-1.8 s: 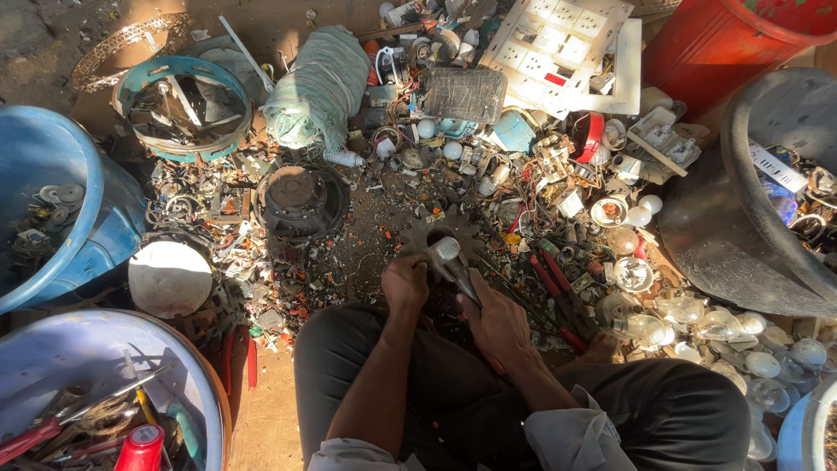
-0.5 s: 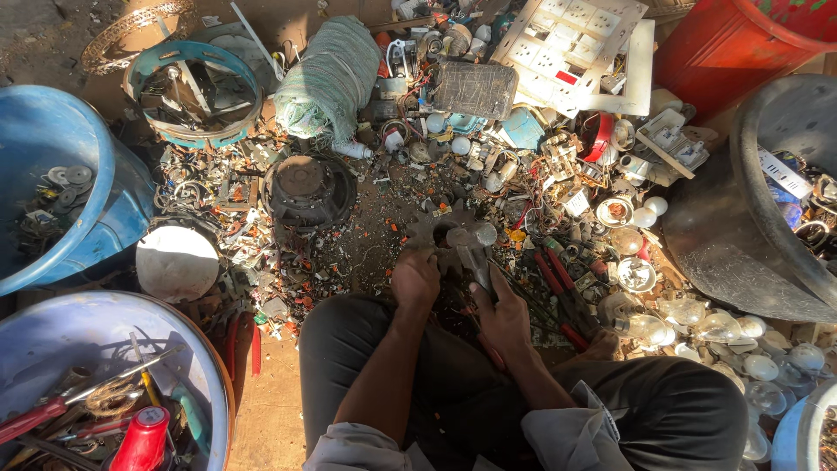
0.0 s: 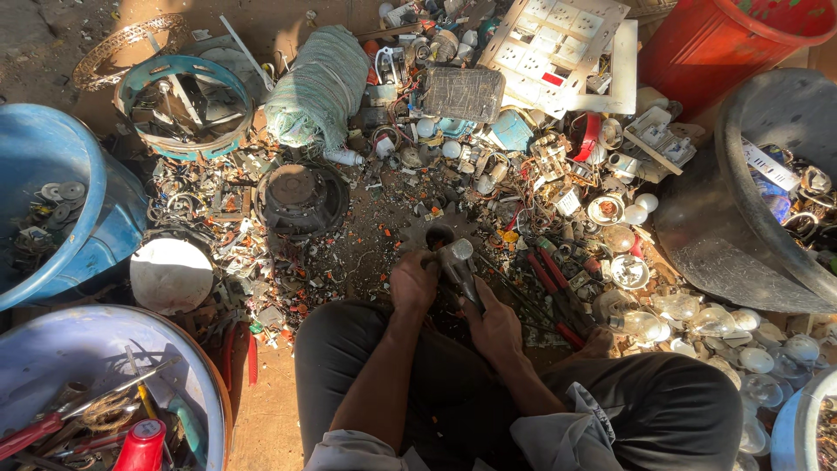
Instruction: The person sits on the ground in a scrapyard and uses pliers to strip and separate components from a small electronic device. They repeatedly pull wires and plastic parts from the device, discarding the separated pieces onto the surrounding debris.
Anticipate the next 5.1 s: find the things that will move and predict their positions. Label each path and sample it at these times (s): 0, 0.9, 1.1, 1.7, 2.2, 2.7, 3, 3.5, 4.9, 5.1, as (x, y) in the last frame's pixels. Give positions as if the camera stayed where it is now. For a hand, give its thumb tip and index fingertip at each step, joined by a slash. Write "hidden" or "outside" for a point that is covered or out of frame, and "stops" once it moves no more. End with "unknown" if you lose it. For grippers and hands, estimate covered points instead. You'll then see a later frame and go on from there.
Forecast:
left hand: (435, 262)/(432, 256) (435, 264)/(429, 260) (435, 263)/(431, 259) (434, 264)/(428, 262) (433, 264)/(429, 261) (432, 266)/(431, 261) (435, 264)/(426, 260) (432, 263)/(429, 259) (416, 261)/(413, 267) (421, 267)/(416, 269)
right hand: (463, 302)/(478, 275) (462, 295)/(477, 264) (464, 296)/(477, 265) (464, 290)/(481, 260) (462, 290)/(478, 259) (464, 297)/(477, 268) (470, 289)/(486, 259) (462, 298)/(472, 270) (454, 298)/(465, 271) (461, 294)/(476, 264)

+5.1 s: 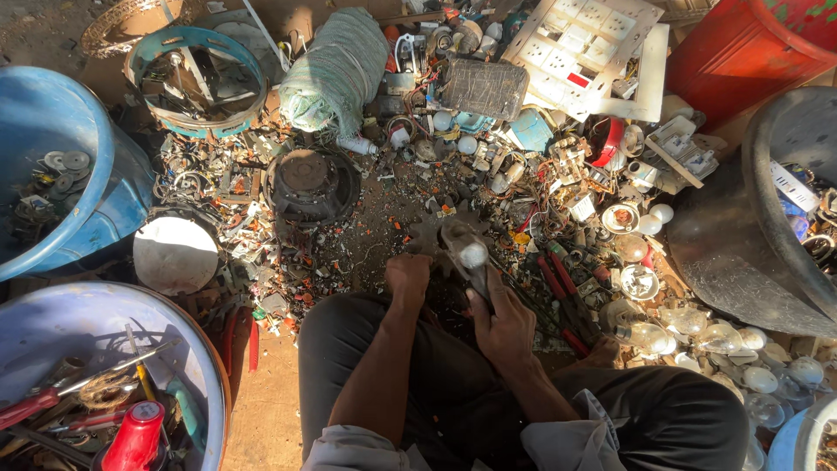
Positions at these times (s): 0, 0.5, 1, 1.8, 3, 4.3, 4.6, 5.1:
metal hammer: (473, 266) (480, 267) (472, 269) (476, 272) (490, 277) (523, 282) stops
small dark metal scrap piece: hidden hidden hidden hidden (430, 259) (525, 390) hidden hidden
left hand: (429, 263)/(424, 265) (412, 272)/(418, 264) (410, 278)/(423, 264) (423, 258)/(422, 259) (440, 259)/(435, 257) (486, 362)/(542, 356) (325, 315)/(346, 305) (441, 252)/(440, 253)
right hand: (474, 295)/(491, 265) (475, 295)/(494, 266) (467, 296)/(487, 266) (476, 295)/(472, 285) (485, 295)/(482, 298) (554, 366)/(525, 374) outside outside

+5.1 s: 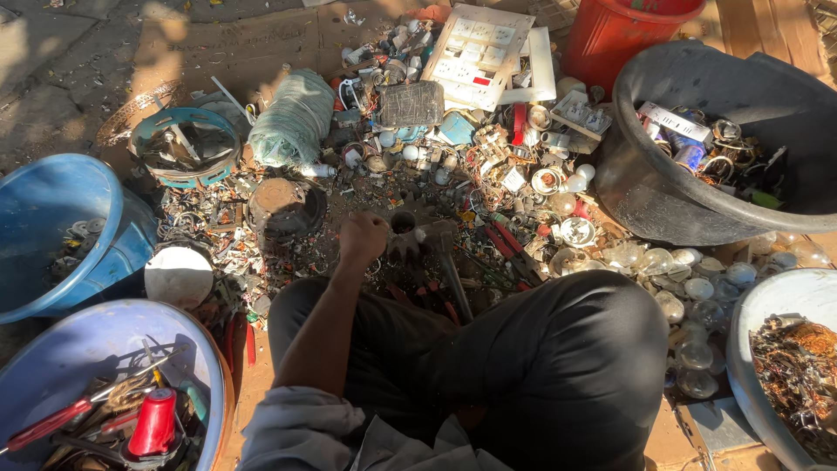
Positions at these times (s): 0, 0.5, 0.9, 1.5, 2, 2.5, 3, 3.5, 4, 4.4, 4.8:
small white electrical socket part: hidden hidden hidden hidden hidden (437, 243) (430, 263) (435, 245) (432, 244) (373, 233) (365, 234)
left hand: (383, 224)/(384, 227) (396, 241)/(392, 240) (358, 218)/(355, 219) (396, 222)/(384, 214) (398, 224)/(392, 225) (415, 230)/(439, 236) (430, 243)/(438, 239) (440, 256)/(432, 228) (437, 255)/(422, 221) (361, 220)/(378, 214) (351, 219)/(370, 214)
right hand: (775, 381)/(780, 368) (764, 354)/(763, 329) (642, 249)/(648, 230) (512, 194)/(510, 192) (519, 187)/(519, 190) (450, 253)/(449, 245) (441, 255)/(441, 260) (452, 244)/(442, 240) (439, 251)/(431, 246) (463, 241)/(463, 236) (499, 256)/(507, 251)

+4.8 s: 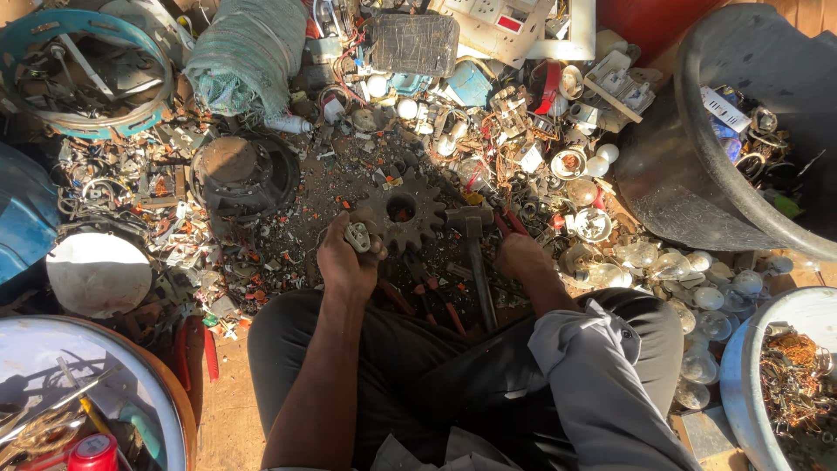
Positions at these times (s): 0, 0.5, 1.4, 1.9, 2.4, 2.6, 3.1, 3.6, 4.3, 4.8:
small white electrical socket part: (357, 237) (360, 238) (391, 248) (395, 249) (400, 252) (400, 252) (413, 253) (409, 258) stops
green-handled screwdriver: hidden hidden (430, 276) (432, 276) (431, 266) stops
left hand: (338, 217)/(364, 212) (351, 212)/(370, 220) (382, 230)/(406, 236) (393, 233)/(411, 239) (394, 237)/(412, 238) (392, 233)/(412, 239) (408, 240)/(421, 246) (401, 244)/(409, 254) (400, 244)/(419, 248) (400, 242)/(421, 248)
right hand: (504, 252)/(512, 245) (501, 254)/(509, 259) (433, 262)/(419, 278) (434, 263)/(422, 280) (429, 277)/(433, 261) (434, 268)/(439, 255) (426, 261)/(423, 255) (419, 262)/(422, 265) (420, 266)/(419, 255) (420, 266)/(420, 256)

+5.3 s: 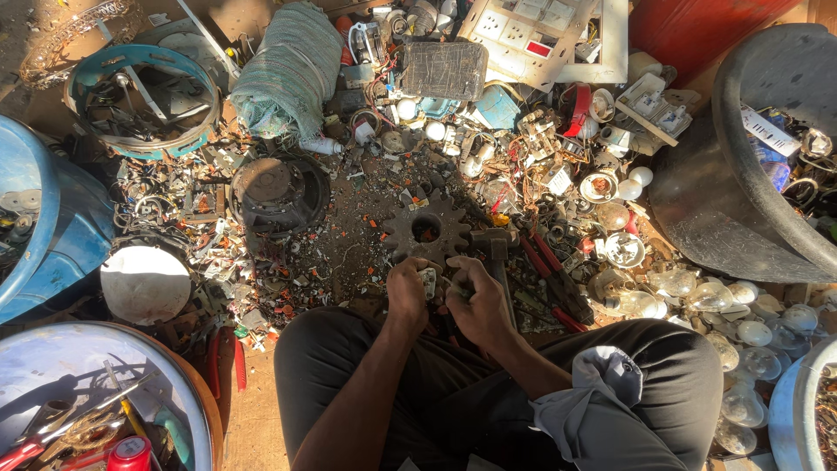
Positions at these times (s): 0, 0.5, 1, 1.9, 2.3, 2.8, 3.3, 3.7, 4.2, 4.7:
green-handled screwdriver: (456, 288) (439, 299) (441, 298) (452, 292) stops
left hand: (418, 264)/(438, 269) (420, 245)/(432, 264) (418, 247)/(430, 262) stops
right hand: (448, 291)/(450, 263) (452, 305)/(441, 301) (451, 306)/(445, 294) (440, 296)/(442, 285) (442, 294)/(444, 282) (442, 293)/(445, 284) (443, 294)/(445, 283) (442, 292)/(442, 284) (443, 292)/(444, 287) (444, 294)/(442, 278)

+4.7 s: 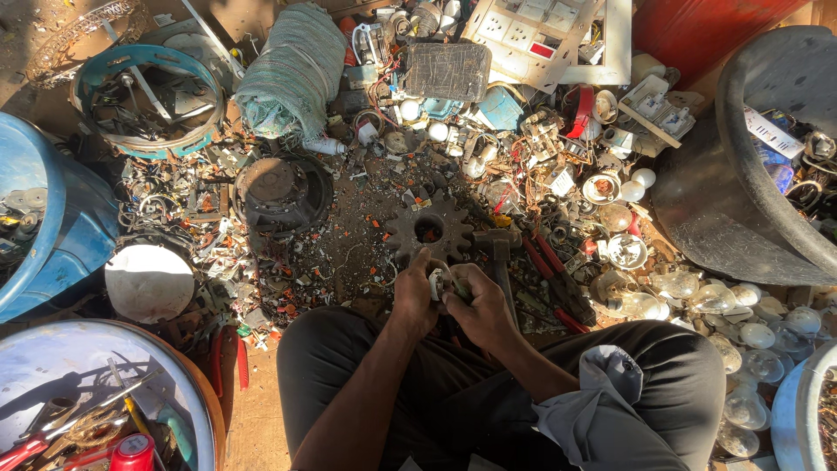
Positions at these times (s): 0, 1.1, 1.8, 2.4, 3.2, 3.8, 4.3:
small white electrical socket part: (435, 283) (425, 273) (427, 273) (420, 272) (427, 271) (434, 279) (432, 279)
green-handled screwdriver: (456, 285) (447, 302) (445, 300) (441, 298) (449, 298) (456, 290) (456, 292)
left hand: (421, 253)/(443, 266) (411, 239)/(430, 263) (418, 244)/(432, 265) (404, 245)/(423, 259) (413, 244)/(431, 261) (415, 247)/(438, 262) (414, 248)/(440, 264)
right hand: (447, 293)/(444, 278) (450, 312)/(444, 298) (448, 314)/(447, 299) (449, 308)/(451, 293) (454, 306)/(448, 294) (445, 291)/(444, 288) (444, 292)/(445, 290)

